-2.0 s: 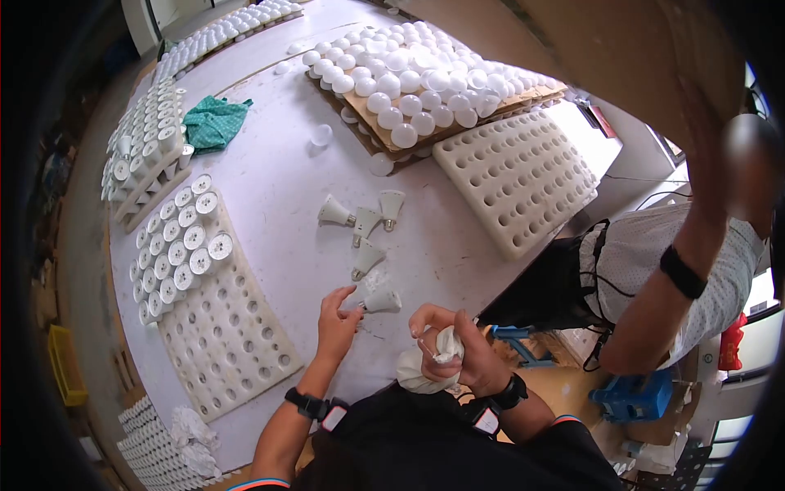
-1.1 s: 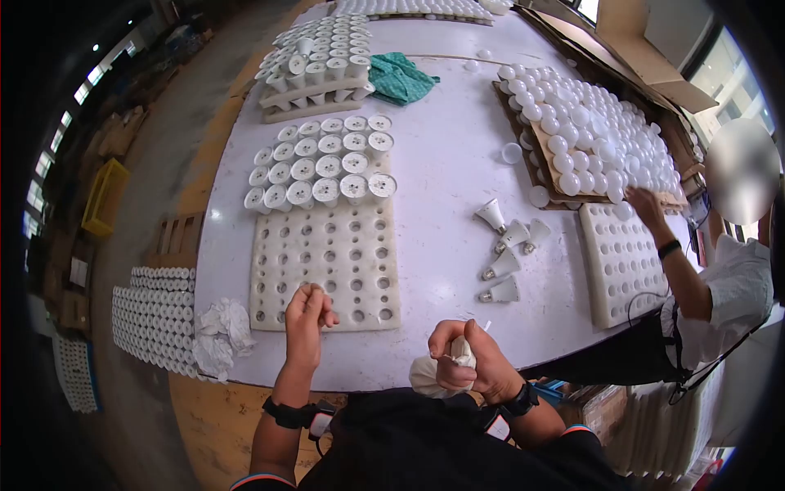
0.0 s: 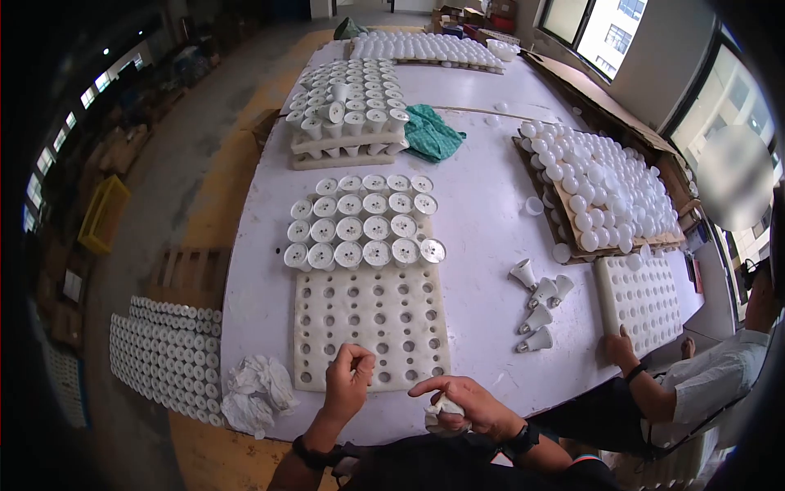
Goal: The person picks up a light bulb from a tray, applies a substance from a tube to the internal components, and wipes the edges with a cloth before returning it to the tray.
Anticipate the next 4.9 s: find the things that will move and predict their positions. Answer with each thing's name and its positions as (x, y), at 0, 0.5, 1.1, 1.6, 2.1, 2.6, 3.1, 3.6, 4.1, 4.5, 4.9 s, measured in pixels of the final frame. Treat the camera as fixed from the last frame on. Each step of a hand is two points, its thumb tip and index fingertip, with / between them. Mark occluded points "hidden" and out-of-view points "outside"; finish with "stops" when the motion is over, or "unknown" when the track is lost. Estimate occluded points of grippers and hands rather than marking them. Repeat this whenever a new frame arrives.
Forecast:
white glue squeeze bag: (444, 411) (424, 367) (481, 361) (548, 387) (555, 393) (550, 392) (551, 393) (546, 400) (582, 392) (610, 386) (579, 376)
white LED bulb body: (296, 257) (295, 257) (328, 316) (486, 406) (509, 416) (505, 414) (517, 405) (515, 409) (499, 384) (521, 373) (546, 333)
left hand: (370, 355)/(368, 364) (306, 282)/(295, 272) (311, 312)/(334, 316) (436, 387)/(474, 396) (470, 394)/(498, 416) (465, 397)/(489, 412) (476, 418)/(484, 392) (468, 430)/(479, 425) (465, 392)/(465, 365) (506, 366)/(508, 366) (471, 339)/(470, 335)
right hand: (446, 381)/(412, 393) (409, 372)/(408, 353) (463, 366)/(467, 341) (526, 401)/(539, 374) (539, 412)/(546, 379) (532, 407)/(538, 384) (538, 406)/(542, 393) (528, 418)/(541, 404) (570, 396)/(571, 391) (603, 385)/(601, 376) (567, 379)/(570, 363)

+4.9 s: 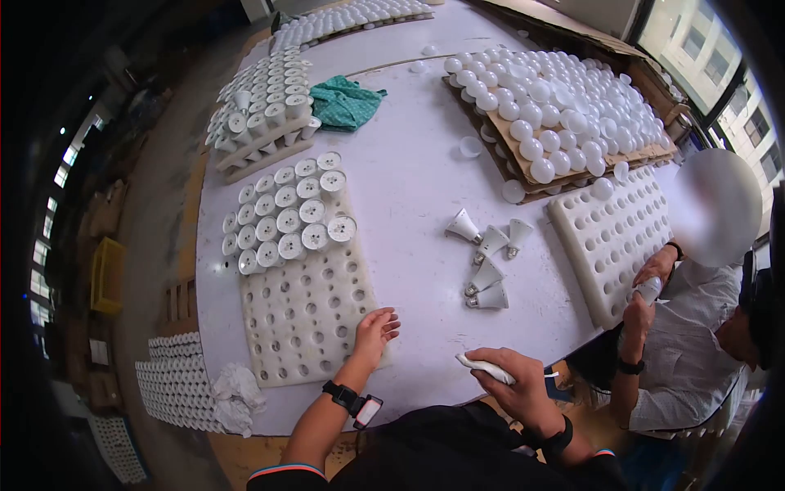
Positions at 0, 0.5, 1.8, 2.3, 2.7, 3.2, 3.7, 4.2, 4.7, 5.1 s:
white glue squeeze bag: (491, 371) (442, 352) (442, 404) (446, 404) (450, 406) (454, 409) (453, 413) (448, 420) (505, 394) (528, 388)
white LED bulb body: (314, 237) (314, 237) (382, 430) (384, 437) (388, 442) (395, 450) (393, 450) (383, 441) (434, 369) (485, 341)
left hand: (398, 317)/(402, 310) (331, 245)/(322, 241) (350, 397)/(392, 409) (348, 400)/(388, 413) (349, 407)/(390, 407) (355, 432)/(370, 397) (358, 443)/(364, 427) (360, 443)/(351, 447) (383, 361)/(398, 343) (459, 331)/(464, 329)
right hand: (473, 375)/(471, 355) (427, 364)/(424, 339) (425, 422)/(411, 398) (427, 422)/(412, 400) (431, 420)/(417, 399) (437, 425)/(431, 410) (428, 428)/(442, 418) (418, 436)/(434, 426) (486, 398)/(488, 390) (518, 385)/(517, 372)

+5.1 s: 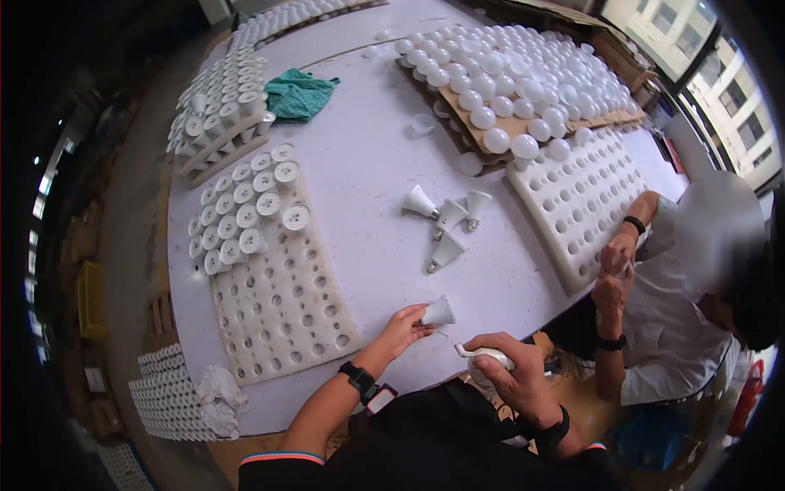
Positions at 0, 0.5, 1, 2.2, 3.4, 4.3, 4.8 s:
white glue squeeze bag: (486, 362) (399, 348) (324, 300) (376, 393) (373, 393) (386, 391) (389, 394)
white LED bulb body: (435, 314) (438, 278) stops
white LED bulb body: (250, 241) (250, 241) (251, 240) (317, 413) stops
left hand: (423, 309)/(429, 307) (282, 283)/(282, 277) (269, 245)/(250, 241) (280, 390)/(330, 396) (293, 389)/(336, 401) (301, 428)/(306, 393) (313, 436)/(300, 415)
right hand: (473, 360)/(472, 346) (403, 328)/(395, 303) (315, 281)/(318, 264) (363, 410)/(338, 386) (367, 409)/(333, 390) (373, 409)/(364, 396) (366, 412)/(372, 400)

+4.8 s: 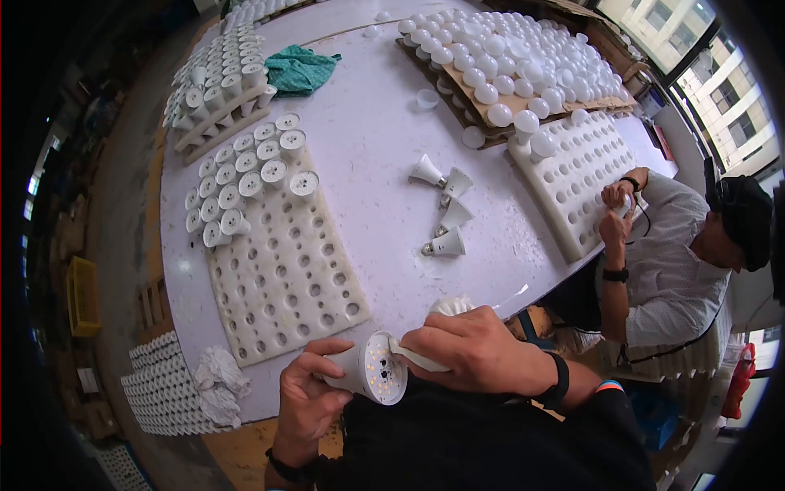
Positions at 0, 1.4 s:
white glue squeeze bag: (437, 338) (523, 299)
white LED bulb body: (369, 368) (465, 262)
left hand: (349, 399)/(336, 374) (447, 280)/(441, 260)
right hand: (410, 362)/(421, 345) (520, 283)/(504, 297)

